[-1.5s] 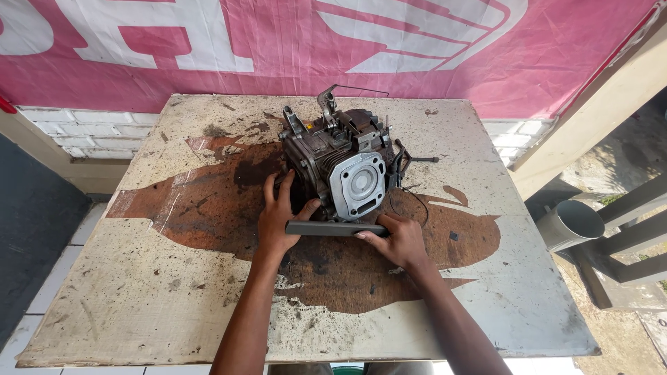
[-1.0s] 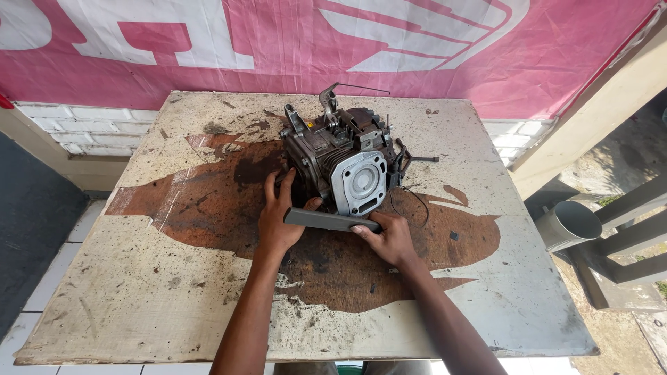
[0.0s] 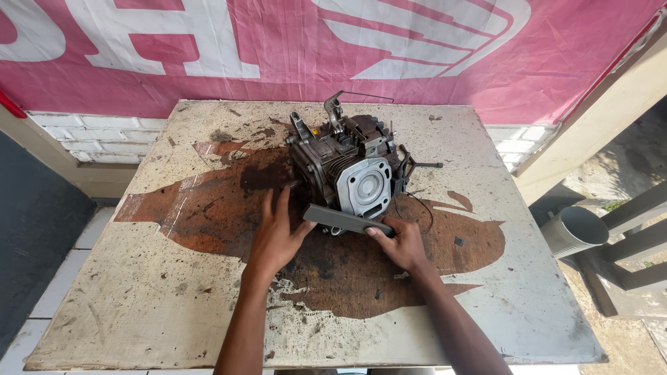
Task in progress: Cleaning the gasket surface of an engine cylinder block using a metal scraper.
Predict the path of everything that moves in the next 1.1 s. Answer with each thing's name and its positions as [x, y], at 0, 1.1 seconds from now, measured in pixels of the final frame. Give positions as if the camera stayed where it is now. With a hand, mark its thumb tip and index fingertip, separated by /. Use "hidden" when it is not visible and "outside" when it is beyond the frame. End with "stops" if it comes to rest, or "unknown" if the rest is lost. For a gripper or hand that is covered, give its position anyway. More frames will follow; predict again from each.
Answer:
left hand: [312, 220]/[288, 188] [247, 367]/[251, 364]

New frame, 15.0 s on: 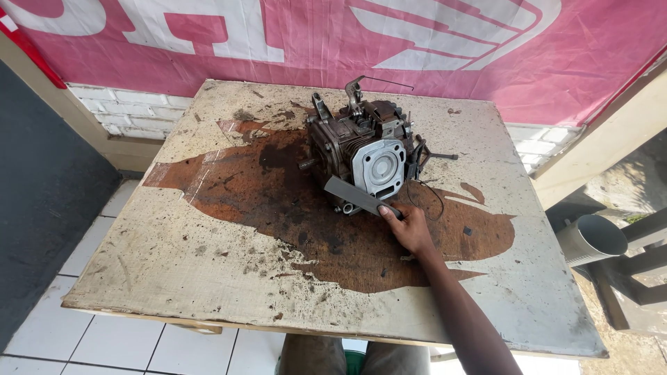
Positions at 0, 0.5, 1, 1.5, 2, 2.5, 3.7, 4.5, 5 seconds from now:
flat grey metal scraper: [363, 199] [360, 203] [359, 201] [365, 199] [365, 204] [370, 194] [370, 195] [352, 214] [356, 200]
right hand: [384, 209]/[391, 229] [383, 210]/[389, 230] [384, 209]/[391, 229] [388, 210]/[392, 229] [388, 213]/[394, 232] [390, 210]/[393, 228] [389, 208]/[401, 218] [372, 219]/[387, 228] [375, 213]/[385, 232]

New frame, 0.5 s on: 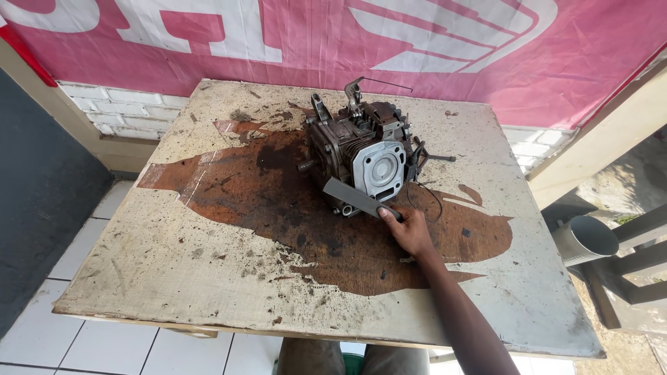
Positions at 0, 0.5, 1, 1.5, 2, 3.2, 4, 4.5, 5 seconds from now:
flat grey metal scraper: [362, 201] [361, 200] [366, 198] [367, 202] [372, 192] [372, 193] [354, 213] [358, 198] [364, 202]
right hand: [385, 209]/[391, 229] [386, 208]/[392, 228] [390, 209]/[393, 228] [390, 212]/[395, 231] [393, 209]/[395, 227] [391, 206]/[403, 217] [375, 218]/[389, 227] [377, 212]/[387, 231] [384, 212]/[393, 229]

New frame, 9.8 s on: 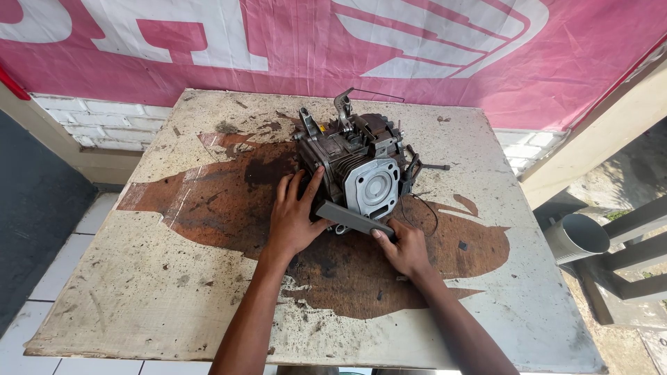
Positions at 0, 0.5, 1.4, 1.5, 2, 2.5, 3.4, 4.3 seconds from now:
flat grey metal scraper: [354, 221] [349, 218] [352, 212] [358, 217] [361, 216] [356, 214] [339, 225] [351, 219]

